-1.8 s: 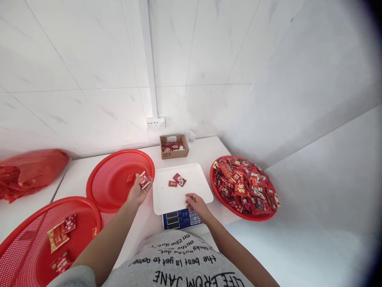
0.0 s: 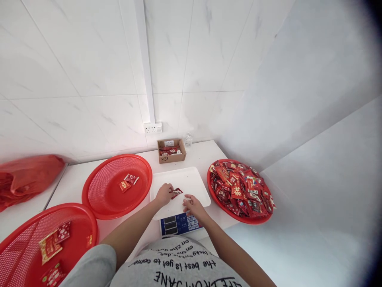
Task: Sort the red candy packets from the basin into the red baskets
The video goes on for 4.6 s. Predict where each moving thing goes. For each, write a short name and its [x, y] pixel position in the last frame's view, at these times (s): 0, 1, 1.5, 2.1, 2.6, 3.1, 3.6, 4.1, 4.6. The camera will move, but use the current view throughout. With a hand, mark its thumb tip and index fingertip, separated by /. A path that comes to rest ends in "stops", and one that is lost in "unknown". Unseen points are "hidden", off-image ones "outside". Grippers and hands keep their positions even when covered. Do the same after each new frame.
small dark red candy packets: [176, 192] [140, 189] [115, 199] stops
red mesh basket: [118, 186] [118, 186] [117, 185] [109, 180] [105, 179] stops
red packet with yellow circle: hidden hidden hidden hidden hidden hidden hidden [260, 180] [175, 200]
left hand: [176, 194]/[174, 193] [141, 185]/[142, 186] [140, 203]/[140, 196] [136, 185]/[135, 180] [157, 200]/[157, 191] [157, 202]/[156, 196] [157, 199]/[157, 194] [165, 196]/[165, 194] [177, 196]/[173, 194]
right hand: [183, 200]/[184, 196] [184, 199]/[182, 201] [192, 206]/[191, 206] [213, 199]/[212, 197] [252, 198]/[260, 197] [250, 190]/[253, 190] [265, 187]/[265, 188] [259, 174]/[257, 175] [188, 194]/[187, 193]

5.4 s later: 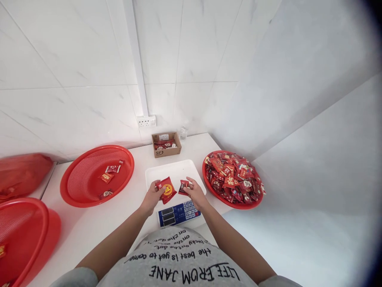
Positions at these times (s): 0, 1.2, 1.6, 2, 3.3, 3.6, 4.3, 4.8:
small dark red candy packet: [185, 187] [175, 193] [174, 199] [179, 189] [180, 182] stops
left hand: [167, 185]/[162, 181] [176, 187]/[175, 190] [177, 191]/[173, 196] [168, 200]/[168, 189] unknown
right hand: [183, 188]/[185, 178] [173, 196]/[176, 200] [173, 200]/[175, 204] [180, 195]/[179, 192] [185, 203]/[182, 198] [185, 204]/[182, 198] [205, 178]/[203, 174] [218, 167]/[219, 161]

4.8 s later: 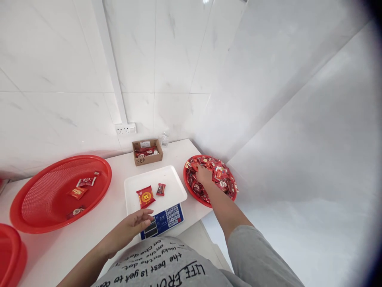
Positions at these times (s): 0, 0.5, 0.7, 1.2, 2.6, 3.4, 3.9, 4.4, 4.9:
red packet with white lettering: hidden hidden hidden hidden hidden hidden [175, 183] [177, 186] [184, 194]
red packet with white dots: hidden hidden hidden hidden hidden [206, 165] [166, 188] [167, 191] [178, 196]
left hand: [151, 220]/[155, 213] [156, 219]/[158, 213] [157, 222]/[159, 215] [155, 223]/[157, 216] [157, 224]/[158, 217] [152, 221]/[153, 212] [151, 220]/[154, 204] [160, 215]/[166, 198] [161, 201]/[167, 197]
right hand: [197, 171]/[198, 166] [188, 180]/[190, 172] [185, 179]/[189, 173] [193, 173]/[195, 174] [200, 181]/[192, 176] [204, 166]/[203, 162] [171, 183]/[171, 181] [172, 188]/[173, 185] [179, 195]/[182, 191]

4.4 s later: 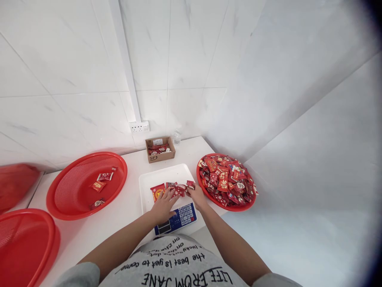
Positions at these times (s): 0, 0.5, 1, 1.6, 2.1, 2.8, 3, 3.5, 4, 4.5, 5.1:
red packet with white lettering: [190, 185] [198, 193] [184, 216] [175, 217] [179, 210] [171, 220] [166, 223] [168, 226] [183, 204] [184, 191] [173, 184]
red packet with white dots: [180, 190] [191, 195] [184, 206] [175, 208] [180, 201] [172, 208] [167, 212] [167, 217] [177, 215] [175, 203] [195, 199]
small orange-red candy packet: hidden hidden hidden hidden hidden [191, 186] [175, 194] stops
left hand: [174, 213]/[180, 196] [175, 199]/[181, 195] [188, 205]/[189, 204] [178, 204]/[179, 206] [183, 198]/[184, 199] [176, 208]/[178, 206] [170, 211]/[172, 209] [172, 212]/[171, 214] [182, 206]/[181, 208] [179, 211]/[175, 203] [173, 194]/[168, 179]
right hand: [186, 187]/[186, 184] [193, 194]/[196, 190] [191, 207]/[188, 202] [212, 183]/[210, 178] [206, 180]/[203, 176] [191, 186]/[187, 183] [181, 192]/[175, 184] [173, 208]/[170, 201] [182, 210]/[180, 198] [179, 201]/[176, 194] [198, 195]/[198, 196]

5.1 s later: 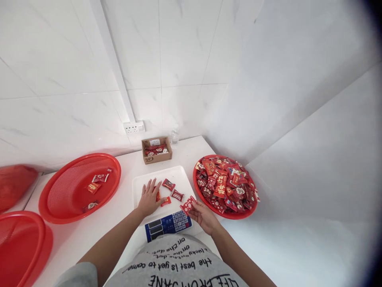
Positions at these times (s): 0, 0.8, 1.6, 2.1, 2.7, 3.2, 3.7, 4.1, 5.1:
red mesh basket: [20, 250] [20, 250] [19, 223] [19, 213] [93, 192] [91, 185] stops
red packet with yellow circle: [156, 196] [157, 201] [151, 199] [151, 199] [151, 199] [151, 199] [157, 197] [153, 193] [146, 194]
red packet with white dots: [189, 206] [182, 208] [177, 210] [177, 211] [178, 210] [177, 210] [180, 211] [179, 212] [183, 211]
left hand: [167, 198]/[163, 182] [160, 184]/[156, 176] unknown
right hand: [191, 201]/[192, 202] [184, 203]/[185, 204] [179, 205]/[180, 206] [179, 206]/[181, 207] [180, 206]/[182, 207] [180, 205]/[181, 207] [182, 206]/[182, 207] [181, 206]/[182, 208] [185, 206]/[185, 207]

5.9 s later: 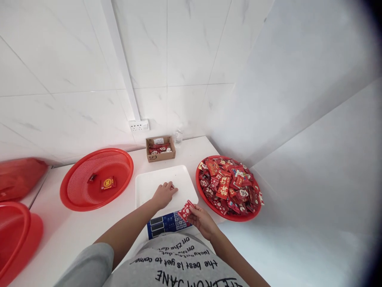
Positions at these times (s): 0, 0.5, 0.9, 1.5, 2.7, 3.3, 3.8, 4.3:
red packet with white dots: [186, 211] [184, 212] [183, 211] [157, 191] [157, 189] [157, 189] [154, 190] [152, 190]
handful of red candy packets: hidden hidden hidden hidden [244, 183] [202, 184] [175, 192] [179, 190]
left hand: [170, 195]/[177, 191] [128, 179]/[126, 172] [111, 190]/[108, 186] [159, 195]/[156, 187] [157, 201]/[156, 192] [156, 203]/[156, 193] [162, 206]/[162, 192] [165, 194]/[172, 187]
right hand: [188, 206]/[188, 207] [186, 207]/[185, 208] [185, 206]/[186, 207] [204, 195]/[202, 186] [244, 189]/[241, 184] [207, 178]/[207, 176] [179, 190]/[181, 183] [183, 191]/[184, 182]

